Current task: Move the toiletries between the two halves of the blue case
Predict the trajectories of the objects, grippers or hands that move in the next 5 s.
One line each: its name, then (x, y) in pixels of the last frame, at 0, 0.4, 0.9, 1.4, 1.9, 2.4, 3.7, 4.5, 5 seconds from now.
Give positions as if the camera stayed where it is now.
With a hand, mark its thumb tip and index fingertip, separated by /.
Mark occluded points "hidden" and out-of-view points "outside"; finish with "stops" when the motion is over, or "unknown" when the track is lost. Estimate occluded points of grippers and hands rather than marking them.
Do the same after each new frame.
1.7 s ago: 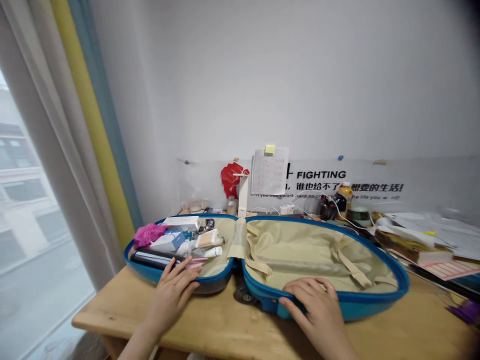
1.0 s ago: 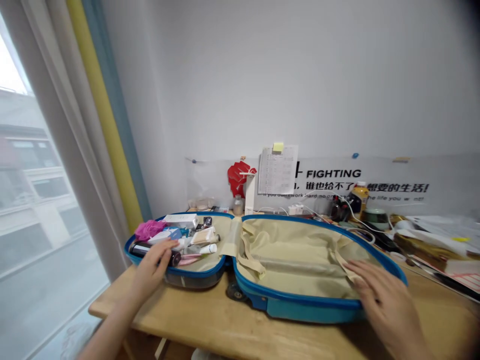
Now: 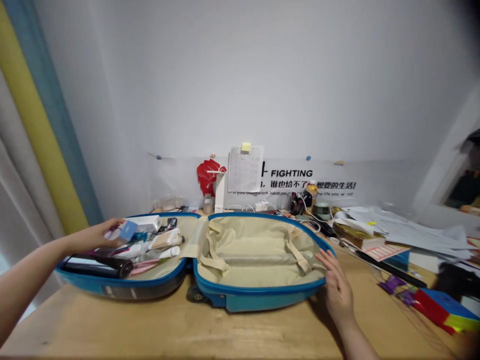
small white and blue box: (123, 232) (214, 224) (282, 274) (281, 275) (295, 270) stops
long white box: (143, 222) (143, 222) (143, 222) (143, 222) (143, 222) (138, 222) (268, 257) (256, 267) (250, 267)
left hand: (130, 238)/(125, 225) (215, 237)/(218, 213) (281, 288)/(276, 266) (285, 280)/(266, 260) (286, 268)/(284, 268) (159, 221)/(158, 214) (274, 265)/(278, 233) (259, 277)/(264, 256) (125, 254)/(145, 248)

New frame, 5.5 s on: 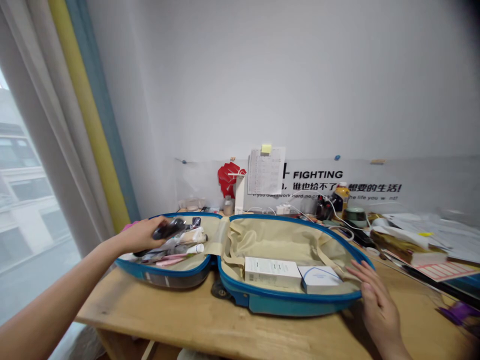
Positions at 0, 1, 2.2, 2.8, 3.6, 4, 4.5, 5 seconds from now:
black cylindrical bottle: (160, 235) (278, 282) stops
blue pump bottle: (163, 232) (163, 232) (170, 230) (276, 240) (302, 254) stops
large white tube: (162, 244) (162, 244) (162, 244) (162, 244) (162, 244) (162, 244) (164, 244) (159, 197)
left hand: (175, 235)/(176, 221) (276, 294)/(277, 277) (169, 232)/(169, 225) (272, 247)/(270, 238) (299, 257)/(296, 251) (194, 228)/(202, 228) (159, 251)/(169, 241) (164, 201)/(159, 189)

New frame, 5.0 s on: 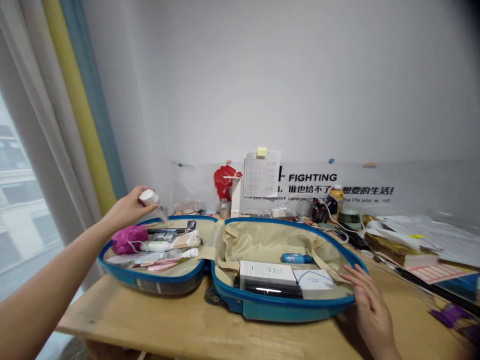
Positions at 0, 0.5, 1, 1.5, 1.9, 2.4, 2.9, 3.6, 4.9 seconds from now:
large white tube: (151, 200) (264, 222) (288, 243) (289, 246) stops
pack of cotton swabs: (185, 239) (185, 239) (185, 239) (185, 239) (185, 239) (185, 239) (186, 240) (309, 270) (314, 279)
left hand: (157, 204)/(152, 192) (260, 214)/(258, 217) (278, 234)/(274, 235) unknown

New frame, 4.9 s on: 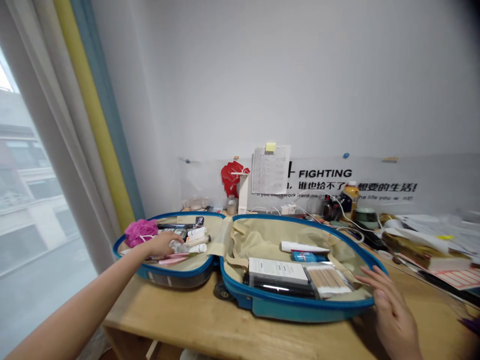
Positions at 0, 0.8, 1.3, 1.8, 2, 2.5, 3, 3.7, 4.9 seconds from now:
pale white bottle: (173, 243) (173, 242) (173, 241) (179, 223) (224, 216) (261, 251) stops
small clear glass bottle: hidden hidden hidden hidden hidden (175, 234) (175, 234) (177, 231) (261, 242)
left hand: (169, 250)/(182, 243) (188, 237)/(188, 229) (175, 246)/(180, 238) (180, 229)/(185, 220) (220, 225)/(225, 214) (260, 257)/(260, 251) (245, 231)/(247, 226) (182, 234)/(182, 227) (263, 248)/(262, 242)

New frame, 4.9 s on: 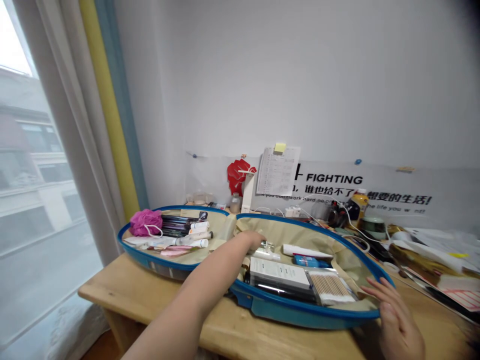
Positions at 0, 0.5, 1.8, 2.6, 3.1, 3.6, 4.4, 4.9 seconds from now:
clear bottle with white cap: (171, 240) hidden (244, 224) (254, 251) (257, 253) stops
left hand: (265, 248)/(265, 243) (226, 215)/(236, 216) (241, 228)/(245, 221) (252, 245)/(255, 240) (198, 226)/(198, 221) (202, 228)/(202, 223) stops

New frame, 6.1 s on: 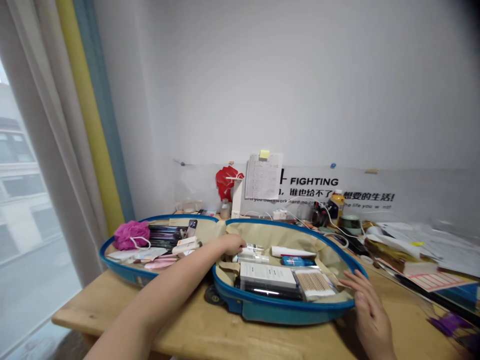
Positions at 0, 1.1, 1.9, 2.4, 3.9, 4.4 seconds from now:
beige cosmetic tube: (187, 247) (189, 245) (244, 244) stops
slim tube with white cap: (184, 254) (184, 254) (184, 254) (184, 254) (245, 238) (243, 240)
left hand: (245, 254)/(244, 250) (183, 258)/(189, 248) (245, 247)/(243, 243) (215, 231)/(215, 228) (252, 241)/(250, 236) (238, 231)/(237, 227)

